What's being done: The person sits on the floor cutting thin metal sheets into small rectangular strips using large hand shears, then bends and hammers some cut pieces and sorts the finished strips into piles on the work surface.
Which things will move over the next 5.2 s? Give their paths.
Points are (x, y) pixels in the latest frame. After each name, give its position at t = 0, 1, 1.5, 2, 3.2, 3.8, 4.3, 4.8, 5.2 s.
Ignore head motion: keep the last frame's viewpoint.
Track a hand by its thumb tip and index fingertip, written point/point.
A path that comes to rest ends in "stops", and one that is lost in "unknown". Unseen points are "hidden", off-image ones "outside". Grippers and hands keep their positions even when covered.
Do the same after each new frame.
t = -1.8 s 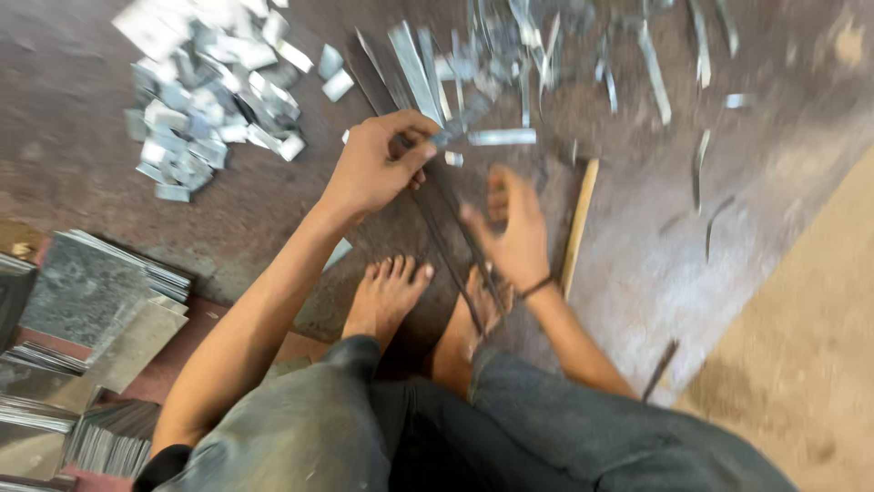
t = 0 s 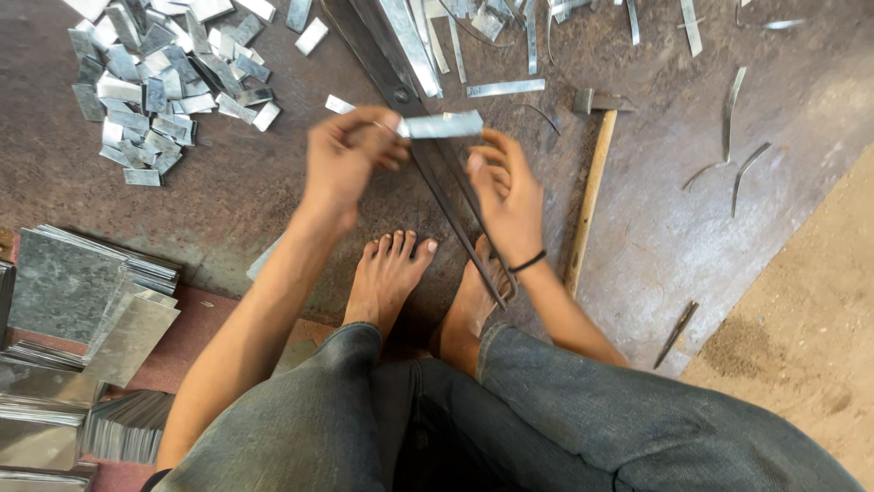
large metal hand shears: (403, 102) (428, 105) (420, 115) (404, 116) (405, 95) stops
wide galvanized metal strip: (407, 41) (407, 41) (407, 41) (407, 41) (407, 41) (407, 41) (407, 41) (407, 41) (401, 11)
short folded metal strip: hidden hidden hidden hidden (478, 148) (463, 152) (462, 140) hidden hidden
right hand: (470, 167)/(477, 146) (465, 225)/(466, 201) (452, 221)/(468, 215) (441, 230)/(470, 204) (467, 183)/(495, 89) (469, 180)/(486, 133) (479, 142)/(474, 135) (473, 99)/(477, 86) (429, 83)/(440, 67)

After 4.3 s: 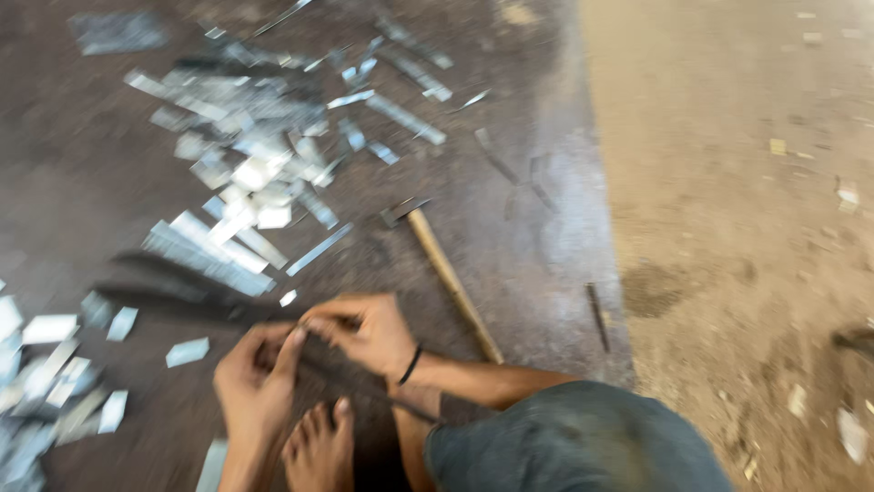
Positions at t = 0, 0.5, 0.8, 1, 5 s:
large metal hand shears: (239, 312) (239, 312) (239, 312) (239, 312) (277, 305)
wide galvanized metal strip: (205, 257) (205, 257) (185, 276) (195, 259) hidden
left hand: (297, 330)/(297, 327) (42, 396)/outside (186, 267)/(132, 238) (202, 247)/(164, 230) unknown
right hand: (311, 322)/(306, 316) (298, 282)/(295, 271) (254, 294)/(256, 277) (269, 290)/(275, 277) (348, 354)/(364, 358)

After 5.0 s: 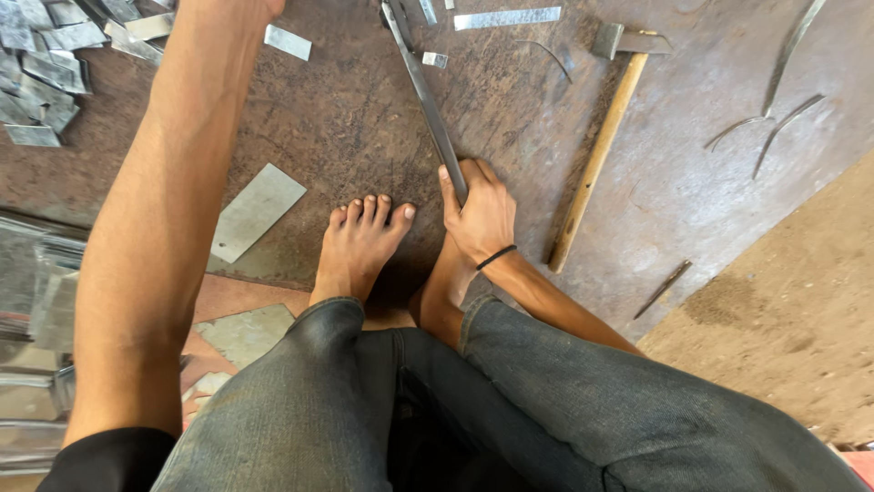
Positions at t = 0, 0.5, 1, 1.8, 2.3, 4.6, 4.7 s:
large metal hand shears: (406, 48) (389, 27) (402, 40) (377, 32) (347, 45) (410, 37) (412, 39)
wide galvanized metal strip: hidden hidden outside outside (448, 104) hidden hidden
right hand: (444, 169)/(454, 182) (436, 173)/(448, 169) (439, 167)/(444, 172) (425, 180)/(458, 151) (474, 97)/(476, 75) (462, 215)/(456, 181) (455, 211)/(454, 178)

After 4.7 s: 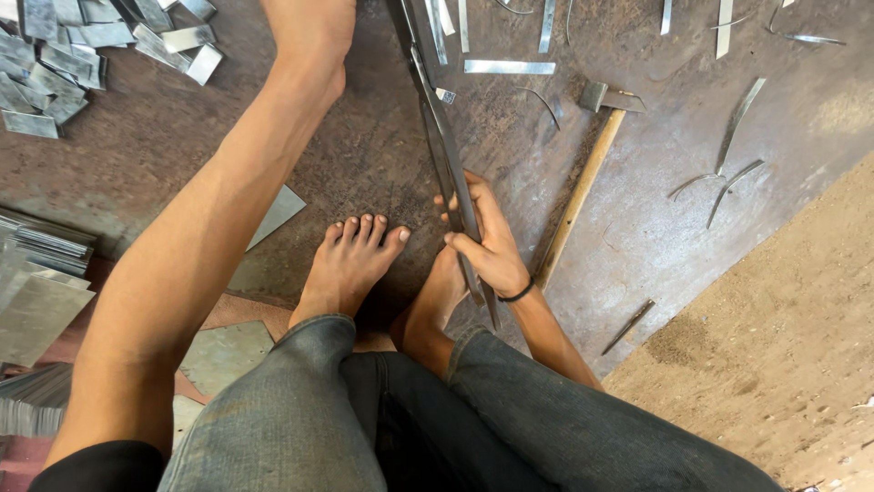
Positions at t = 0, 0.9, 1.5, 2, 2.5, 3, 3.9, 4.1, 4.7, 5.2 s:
large metal hand shears: (422, 75) (377, 79) stops
short folded metal strip: hidden hidden (469, 129) (453, 158) (441, 164) hidden hidden hidden hidden hidden
long narrow metal strip: (724, 27) (724, 27) (724, 27) (724, 27) (724, 27) (724, 27) outside (677, 46) (456, 153) (514, 165)
right hand: (449, 234)/(450, 202) (414, 216)/(445, 189) (443, 192)/(497, 92) (448, 194)/(476, 154) (447, 166)/(451, 155) (654, 40)/(673, 18) (698, 43)/(711, 43) (649, 83)/(660, 83) (487, 200)/(487, 181) (506, 160)/(492, 146)

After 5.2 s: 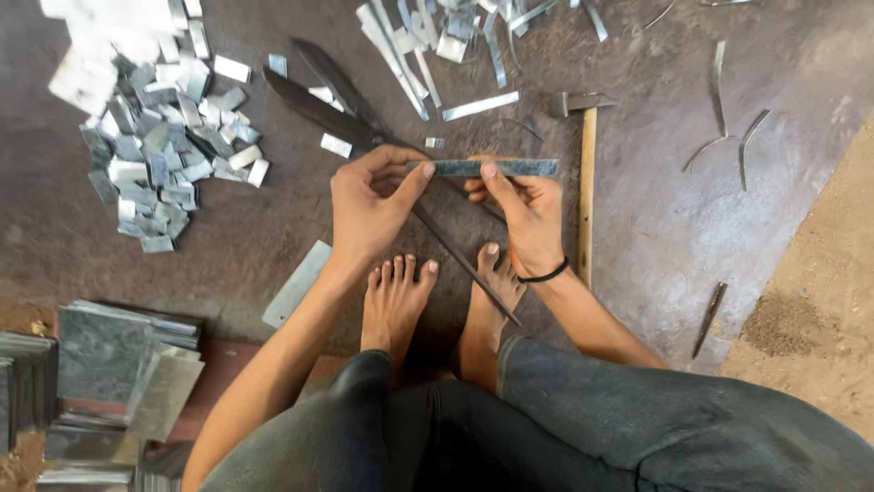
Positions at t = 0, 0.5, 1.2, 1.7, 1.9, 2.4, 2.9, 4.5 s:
large metal hand shears: (378, 141) (378, 141) (378, 141) (378, 141) (378, 141) (378, 141) (404, 137) (379, 147)
long narrow metal strip: (483, 168) (464, 176) (466, 182) (455, 186) (451, 186) (361, 115) hidden hidden
left hand: (425, 169)/(423, 163) (420, 176)/(411, 172) (414, 175)/(429, 187) (417, 179)/(415, 183) (426, 202)/(423, 178) (350, 139)/(339, 125) (268, 58)/(274, 69) (402, 82)/(386, 80)
right hand: (486, 173)/(474, 166) (472, 178)/(464, 169) (459, 188)/(443, 192) (467, 182)/(441, 199) (473, 182)/(447, 199) (432, 234)/(447, 185) (492, 263)/(482, 242) (434, 229)/(468, 172)

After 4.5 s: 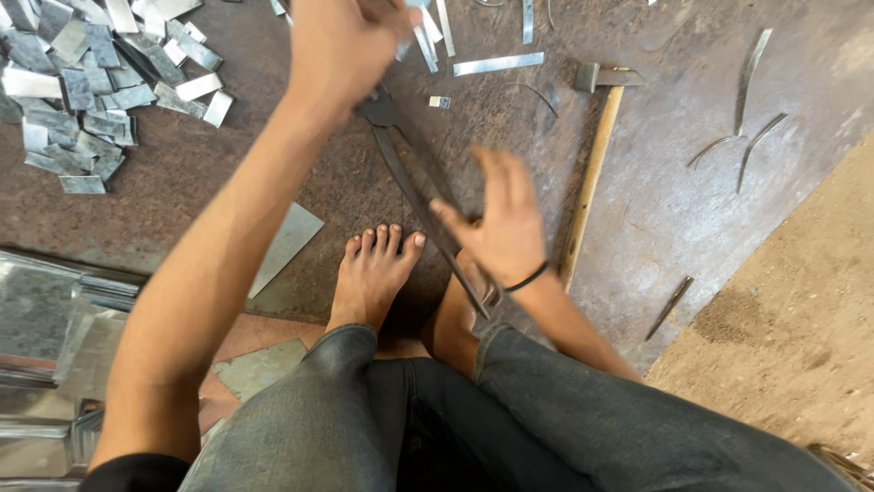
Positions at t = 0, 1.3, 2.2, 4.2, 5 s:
large metal hand shears: (378, 107) (378, 107) (378, 107) (404, 80) (395, 85)
small metal piece: (406, 41) (353, 102) (153, 20) hidden hidden
left hand: (413, 16)/(393, 10) (343, 118)/(339, 106) (157, 51)/(138, 33) unknown
right hand: (430, 203)/(478, 144) (474, 77)/(466, 63) outside (480, 266)/(467, 235) (446, 219)/(452, 217)

